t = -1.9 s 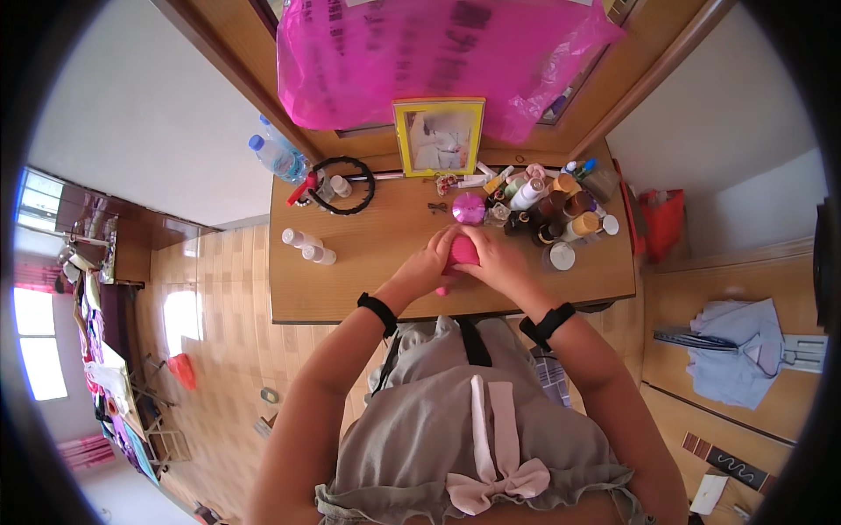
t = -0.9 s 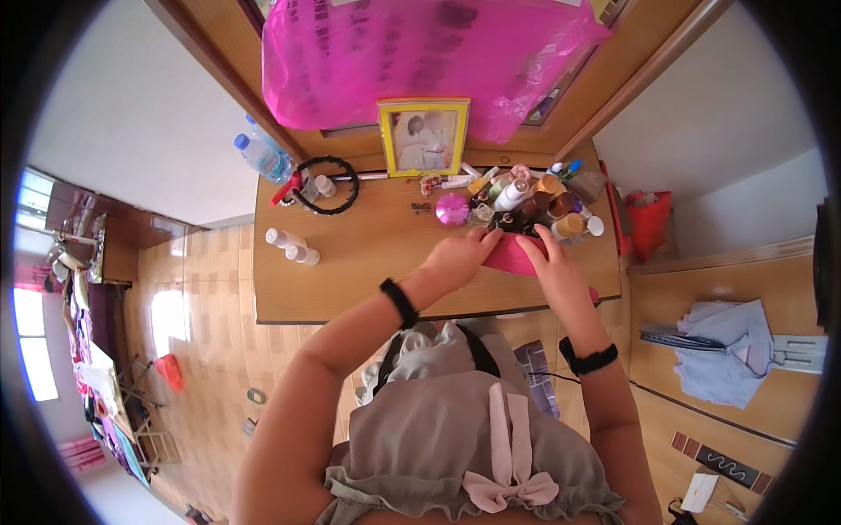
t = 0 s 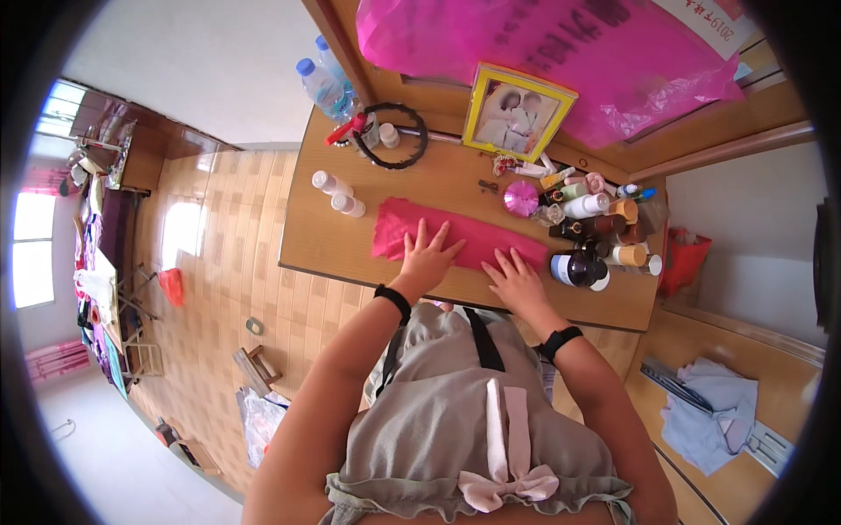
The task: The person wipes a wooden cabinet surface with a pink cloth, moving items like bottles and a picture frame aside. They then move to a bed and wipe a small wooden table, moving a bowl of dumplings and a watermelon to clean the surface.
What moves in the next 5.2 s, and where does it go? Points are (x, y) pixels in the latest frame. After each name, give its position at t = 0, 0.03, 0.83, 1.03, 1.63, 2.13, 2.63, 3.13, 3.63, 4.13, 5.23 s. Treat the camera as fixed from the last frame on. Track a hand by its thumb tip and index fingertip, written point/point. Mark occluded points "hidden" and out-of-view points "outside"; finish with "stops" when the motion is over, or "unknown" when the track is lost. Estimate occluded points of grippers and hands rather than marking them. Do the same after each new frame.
pink cloth: (460, 238) (465, 238) (466, 208) (460, 241) (410, 268) (464, 259) (472, 223) (408, 258) (461, 265) (440, 246) (435, 230)
left hand: (450, 263)/(464, 240) (452, 261)/(468, 239) (456, 225)/(478, 208) (440, 264)/(463, 248) (380, 289)/(403, 273) (440, 279)/(465, 264) (444, 229)/(468, 214) (374, 282)/(383, 262) (425, 282)/(443, 269) (381, 239)/(370, 231) (458, 244)/(463, 231)
right hand: (493, 286)/(486, 261) (496, 284)/(490, 260) (487, 258)/(489, 237) (485, 278)/(487, 264) (443, 208)/(450, 187) (476, 289)/(479, 264) (481, 262)/(478, 241) (430, 286)/(417, 272) (484, 284)/(471, 273) (470, 267)/(460, 259) (448, 243)/(454, 226)

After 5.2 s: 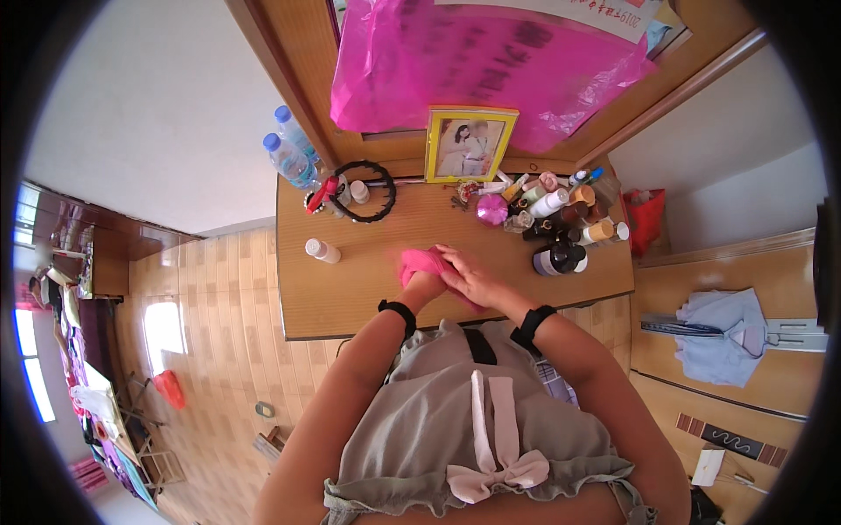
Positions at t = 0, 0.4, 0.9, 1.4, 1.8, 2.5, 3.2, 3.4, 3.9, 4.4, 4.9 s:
pink cloth: (426, 266) (420, 263) (421, 260) (451, 242) (442, 269) (483, 280) (397, 224) (379, 194) (390, 257) (413, 227) (435, 288)
small white bottle: hidden hidden hidden (444, 272) (481, 264) (530, 246) stops
small white bottle: (322, 251) (322, 251) (322, 251) (322, 251) (322, 251) (322, 251) (316, 253) (372, 255) (397, 256) (422, 258) (474, 251)
left hand: (444, 274)/(445, 261) (450, 280)/(455, 265) (454, 284)/(455, 272) (455, 283)/(458, 267) (477, 278)/(479, 265) (524, 261)/(521, 230) (335, 250)/(319, 241) (383, 260)/(375, 247) (428, 269)/(428, 247) (436, 264)/(435, 246) (475, 269)/(475, 251)
right hand: (441, 275)/(441, 258) (438, 269)/(438, 257) (448, 283)/(439, 270) (462, 267)/(459, 259) (481, 295)/(473, 281) (535, 316)/(525, 301) (448, 227)/(436, 212) (429, 217)/(423, 197) (420, 275)/(405, 261) (437, 255)/(429, 241) (491, 305)/(469, 288)

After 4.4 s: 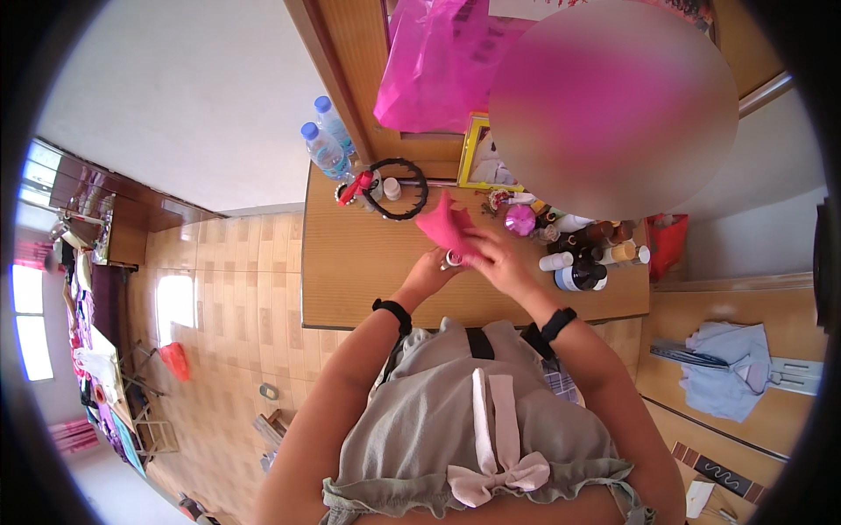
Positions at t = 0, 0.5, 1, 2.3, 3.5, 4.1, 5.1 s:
pink cloth: (447, 228) (464, 291) (535, 325) (409, 263) (408, 309) (432, 255) (419, 262)
small white bottle: (451, 260) (503, 259) (546, 252) stops
left hand: (463, 267)/(465, 250) (500, 276)/(502, 259) (543, 266)/(550, 243) (380, 286)/(385, 264) (384, 333)/(393, 315) (409, 279)/(421, 263) (396, 275)/(404, 265)
right hand: (467, 259)/(461, 245) (515, 314)/(497, 296) (569, 350)/(556, 333) (442, 296)/(430, 274) (452, 330)/(435, 316) (458, 275)/(456, 261) (454, 282)/(445, 270)

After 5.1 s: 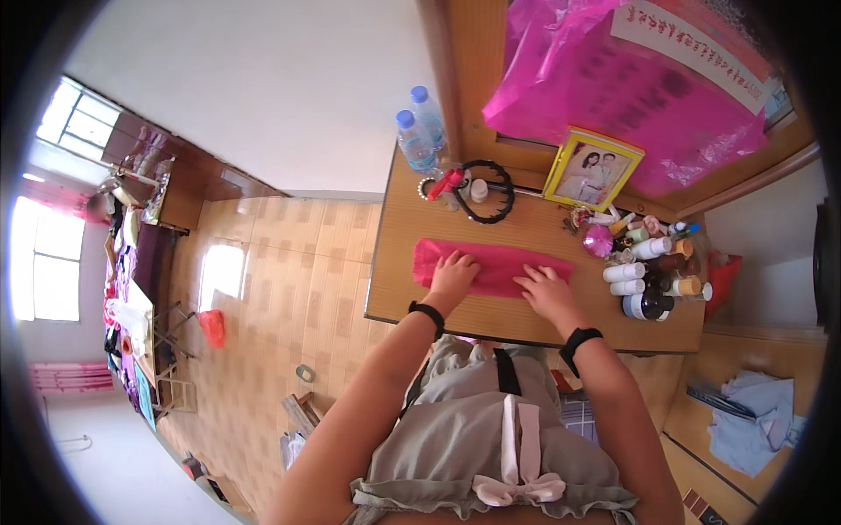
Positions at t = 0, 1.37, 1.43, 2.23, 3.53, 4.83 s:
pink cloth: (491, 269) (463, 268) (454, 273) (525, 269) (542, 282) (521, 263)
left hand: (466, 278)/(475, 270) (437, 275)/(446, 269) (426, 282)/(435, 277) (502, 282)/(509, 267) (522, 295)/(538, 285) (493, 280)/(510, 261)
right hand: (523, 294)/(516, 281) (498, 292)/(483, 280) (491, 293)/(475, 283) (548, 305)/(549, 290) (558, 317)/(564, 290) (536, 296)/(542, 271)

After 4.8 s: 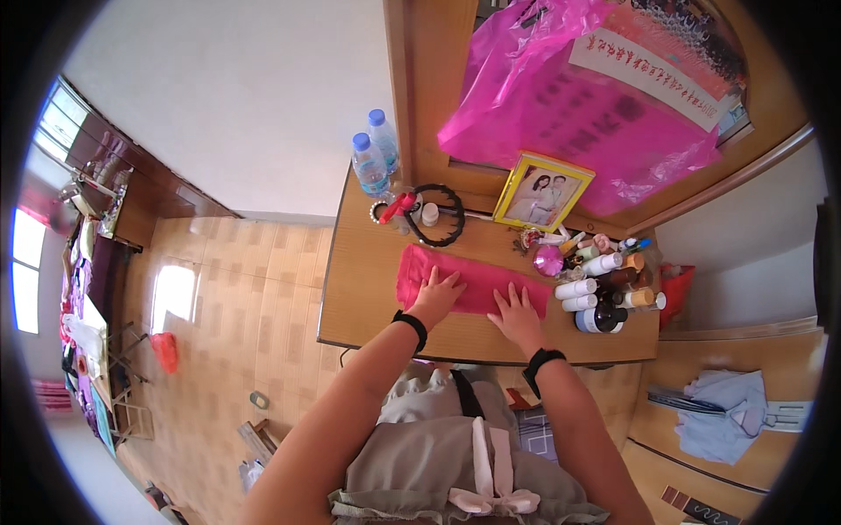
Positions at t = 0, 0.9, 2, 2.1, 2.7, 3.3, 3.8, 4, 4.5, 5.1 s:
pink cloth: (473, 285) (401, 317) (448, 310) (453, 304) (402, 293) (437, 300) (448, 292) (418, 293) (416, 338) (411, 285)
black headband: (434, 215) (483, 207) (576, 232) stops
left hand: (446, 302)/(462, 283) (375, 337)/(388, 319) (415, 326)/(433, 307) (419, 319)/(438, 301) (383, 329)/(389, 303) (416, 322)/(422, 304) (431, 311)/(438, 295) (402, 310)/(408, 295) (390, 355)/(404, 341) (384, 299)/(404, 285)
right hand: (489, 316)/(495, 291) (472, 239)/(479, 239) (484, 349)/(477, 328) (487, 343)/(481, 321) (436, 295)/(429, 281) (470, 317)/(469, 302) (480, 315)/(474, 297) (453, 305)/(447, 289) (459, 360)/(455, 346) (433, 319)/(433, 291)

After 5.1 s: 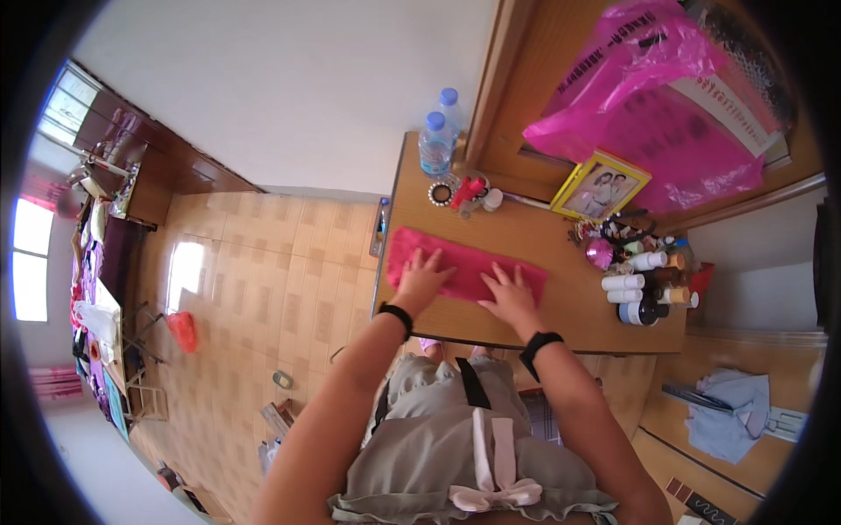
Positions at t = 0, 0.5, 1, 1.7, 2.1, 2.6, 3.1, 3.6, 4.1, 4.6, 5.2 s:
pink cloth: (465, 269) (495, 316) (508, 269) (521, 313) (479, 263) (498, 322) (458, 266) (501, 328) (507, 279) (501, 323) (488, 259)
left hand: (437, 283)/(457, 269) (467, 327)/(487, 313) (476, 283)/(495, 267) (503, 328)/(516, 318) (453, 281)/(463, 266) (473, 343)/(484, 327) (431, 283)/(443, 267) (471, 343)/(488, 333) (478, 293)/(489, 280) (472, 351)/(485, 338) (464, 278)/(473, 258)
right hand: (486, 305)/(487, 276) (520, 348)/(518, 329) (535, 287)/(526, 277) (554, 338)/(547, 330) (508, 277)/(504, 265) (532, 345)/(535, 335) (484, 289)/(479, 274) (533, 359)/(530, 344) (523, 301)/(524, 276) (532, 334)/(519, 322) (521, 269)/(506, 255)

